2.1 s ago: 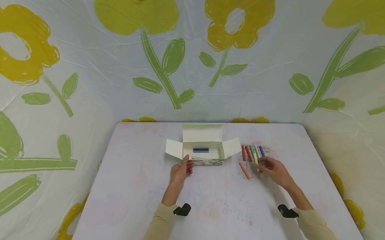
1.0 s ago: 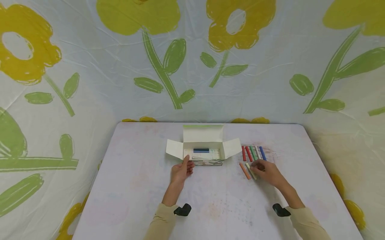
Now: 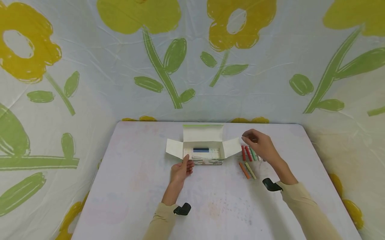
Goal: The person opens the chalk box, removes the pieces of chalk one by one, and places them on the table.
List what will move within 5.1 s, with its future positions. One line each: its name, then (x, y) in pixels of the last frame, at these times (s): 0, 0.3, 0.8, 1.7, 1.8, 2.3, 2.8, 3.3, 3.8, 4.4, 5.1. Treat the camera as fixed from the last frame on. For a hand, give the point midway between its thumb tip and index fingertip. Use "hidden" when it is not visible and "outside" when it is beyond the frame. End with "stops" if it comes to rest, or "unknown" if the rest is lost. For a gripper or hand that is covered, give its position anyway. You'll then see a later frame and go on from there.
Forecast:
white chalk: (197, 157) (197, 157) (197, 157) (197, 157) (197, 157) (197, 157) (202, 152) (211, 145) (223, 143) (238, 143) (256, 154)
right hand: (249, 138) (240, 136) (223, 142) (205, 155) (205, 155) (204, 156) (209, 153) (217, 147) (228, 144) (244, 143) (262, 156)

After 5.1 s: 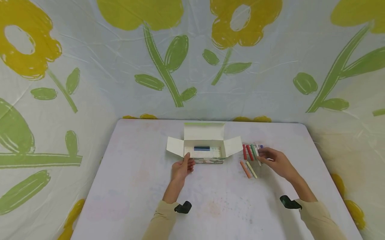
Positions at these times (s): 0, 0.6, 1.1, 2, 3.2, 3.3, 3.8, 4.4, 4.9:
white chalk: (257, 154) (258, 167) stops
right hand: (264, 156) (264, 166) (263, 168) (258, 146) (221, 142) (219, 143) (212, 150) stops

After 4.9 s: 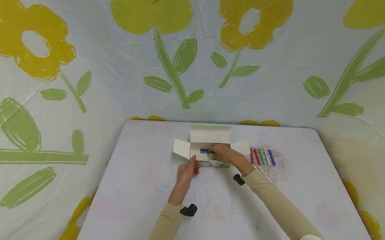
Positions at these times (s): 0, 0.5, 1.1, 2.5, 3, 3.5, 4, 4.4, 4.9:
black chalk: (207, 150) (207, 150) (206, 157) (230, 146) (243, 146) (260, 150) (271, 161) (275, 169) (271, 173)
right hand: (217, 155) (218, 153) (213, 158) (235, 148) (249, 147) (266, 152) (278, 162) (281, 169) (278, 175)

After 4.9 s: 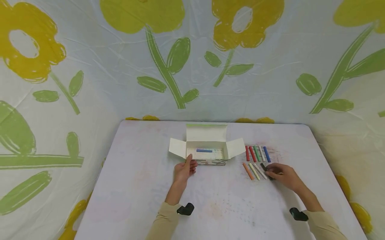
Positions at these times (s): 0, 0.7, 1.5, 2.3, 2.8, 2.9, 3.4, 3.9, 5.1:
right hand: (273, 171) (272, 158) (261, 141) (236, 138) (221, 145) (219, 146) (215, 151) (214, 150) (218, 149)

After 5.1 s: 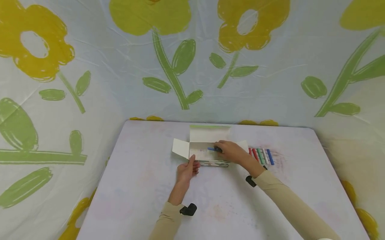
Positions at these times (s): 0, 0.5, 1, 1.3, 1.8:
blue chalk: (215, 149) (221, 144) (237, 140) (249, 140) (265, 150)
right hand: (222, 151) (229, 148) (243, 143) (256, 144) (272, 154)

